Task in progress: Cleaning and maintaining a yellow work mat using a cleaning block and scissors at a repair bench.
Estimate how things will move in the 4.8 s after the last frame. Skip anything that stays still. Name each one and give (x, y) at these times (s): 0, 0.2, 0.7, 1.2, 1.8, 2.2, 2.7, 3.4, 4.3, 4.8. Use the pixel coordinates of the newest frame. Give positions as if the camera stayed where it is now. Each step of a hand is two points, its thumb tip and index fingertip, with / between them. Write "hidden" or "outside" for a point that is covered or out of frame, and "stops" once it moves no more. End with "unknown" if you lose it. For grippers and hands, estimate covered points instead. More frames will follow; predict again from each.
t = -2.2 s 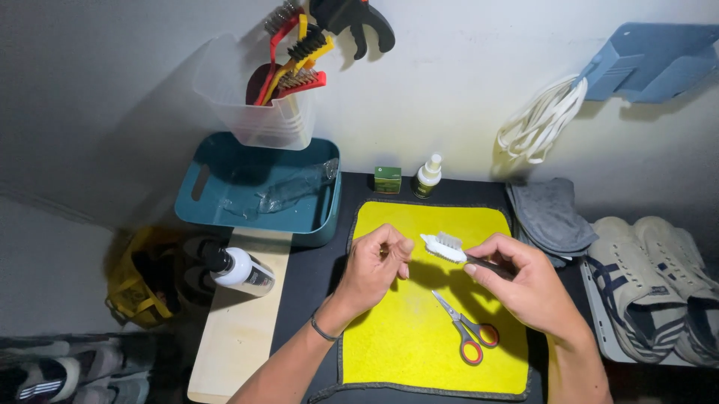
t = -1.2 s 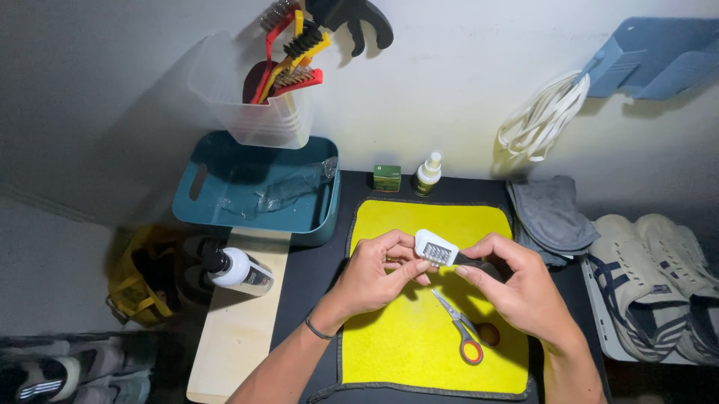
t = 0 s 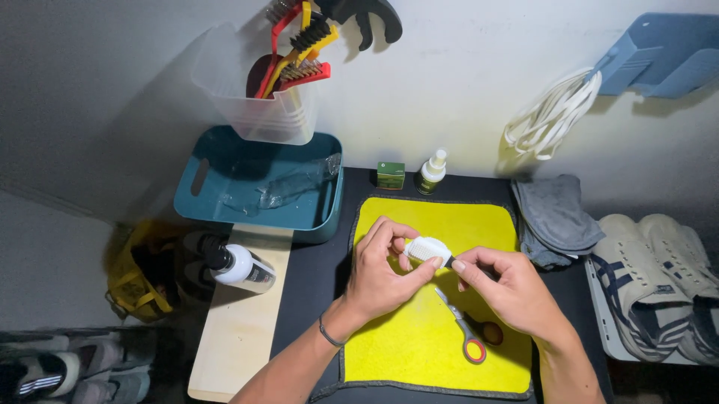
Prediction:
white brush with black handle: (442, 257) (442, 258) (444, 258) (440, 260) (459, 254) (453, 257) (451, 256) (445, 251) (439, 253) (448, 210)
left hand: (438, 263)/(416, 241) (434, 258)/(417, 242) (412, 243)/(415, 244) (412, 242)/(404, 251) (443, 272)/(443, 240) (438, 272)/(445, 242) (436, 270)/(443, 241) (424, 254)/(432, 230) (411, 246)/(409, 239) (365, 232)/(377, 240)
right hand: (454, 264)/(457, 287) (454, 266)/(454, 285) (458, 264)/(461, 287) (451, 266)/(450, 282) (442, 262)/(469, 268) (451, 250)/(462, 267) (448, 250)/(458, 268) (458, 244)/(457, 276) (442, 271)/(442, 257) (422, 234)/(451, 185)

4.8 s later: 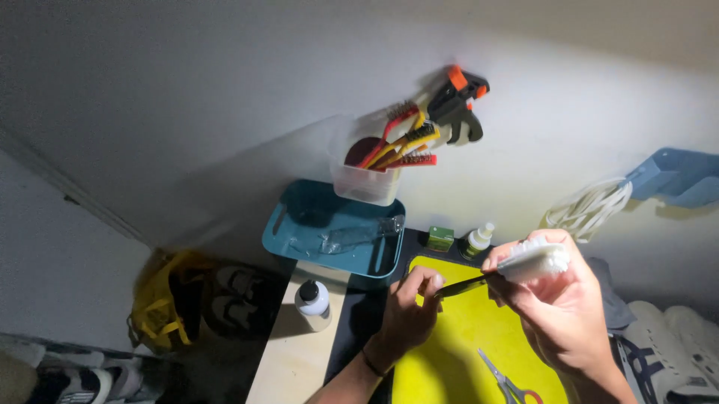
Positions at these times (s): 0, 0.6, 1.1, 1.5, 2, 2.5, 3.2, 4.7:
white brush with black handle: (512, 269) (397, 122) (412, 106) (400, 148) stops
scissors with red and grey handles: (507, 385) (507, 385) (507, 385) (507, 385) (506, 384) (502, 384) (566, 379) (598, 399)
left hand: (437, 280)/(440, 289) (412, 282)/(412, 279) (414, 279)/(412, 273) (431, 282)/(427, 287) (450, 295)/(450, 285) (440, 333)/(440, 314) outside/(393, 393) outside/(395, 386)
right hand: (503, 284)/(525, 250) (380, 135)/(400, 102) (367, 129)/(415, 96) (490, 215)/(514, 246) (525, 398)/(529, 400) outside outside/(587, 397) outside

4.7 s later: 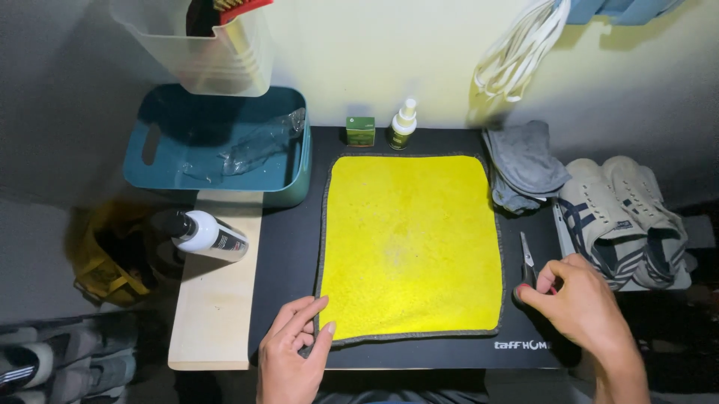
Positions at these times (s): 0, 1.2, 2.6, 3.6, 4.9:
left hand: (336, 330)/(326, 299) (322, 326)/(318, 301) (376, 342)/(312, 287) (378, 257)/(343, 198) (370, 290)/(343, 203)
right hand: (519, 291)/(543, 301) (394, 357)/(377, 309) (345, 349)/(333, 286) (384, 210)/(353, 181) (333, 286)/(337, 234)

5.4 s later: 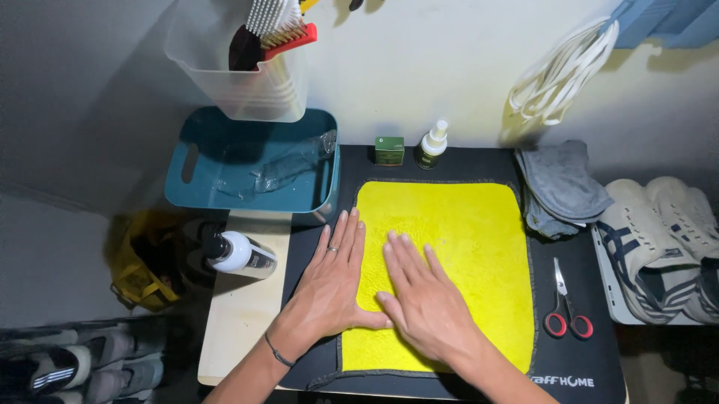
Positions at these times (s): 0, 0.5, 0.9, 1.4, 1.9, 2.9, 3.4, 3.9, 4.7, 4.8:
left hand: (396, 317)/(366, 222) (432, 328)/(409, 225) (426, 311)/(403, 227) (425, 313)/(400, 225) (418, 316)/(388, 219) (393, 321)/(364, 211) (393, 321)/(366, 212) (395, 320)/(376, 218) (448, 309)/(435, 213) (449, 310)/(447, 218)
right hand: (374, 296)/(383, 245) (430, 319)/(410, 273) (431, 310)/(409, 276) (438, 291)/(433, 240) (438, 288)/(429, 245) (386, 268)/(392, 223) (404, 259)/(419, 215) (421, 286)/(425, 238) (449, 272)/(446, 234) (461, 272)/(455, 231)

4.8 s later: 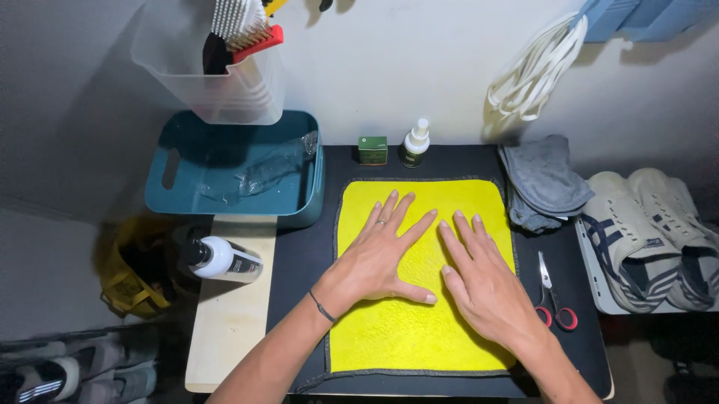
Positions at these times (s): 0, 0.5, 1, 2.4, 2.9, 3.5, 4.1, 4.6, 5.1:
left hand: (434, 307)/(431, 215) (426, 311)/(437, 218) (423, 315)/(437, 219) (411, 320)/(426, 213) (403, 321)/(425, 221) (392, 340)/(398, 231) (380, 348)/(384, 235) stops
right hand: (445, 269)/(440, 228) (434, 275)/(435, 230) (432, 282)/(436, 232) (427, 309)/(421, 251) (421, 314)/(462, 254) (401, 328)/(416, 260) (393, 330)/(395, 267) (419, 291)/(421, 247) (419, 281)/(418, 261)

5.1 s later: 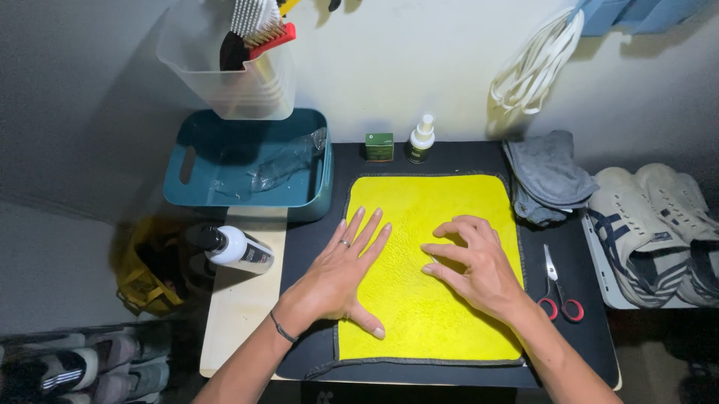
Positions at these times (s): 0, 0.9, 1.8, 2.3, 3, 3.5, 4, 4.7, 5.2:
left hand: (390, 333)/(391, 227) (402, 306)/(384, 229) (374, 243)/(362, 244) (416, 262)/(424, 251) (428, 304)/(428, 243) (426, 303)/(426, 244) (413, 295)/(406, 247) (398, 263)/(363, 291) (424, 263)/(428, 241)
right hand: (425, 270)/(425, 251) (427, 219)/(425, 223) (294, 173)/(303, 171) (461, 254)/(448, 239) (434, 263)/(437, 255) (447, 247)/(448, 255) (338, 169)/(340, 182) (304, 166)/(303, 162) (454, 266)/(452, 249)

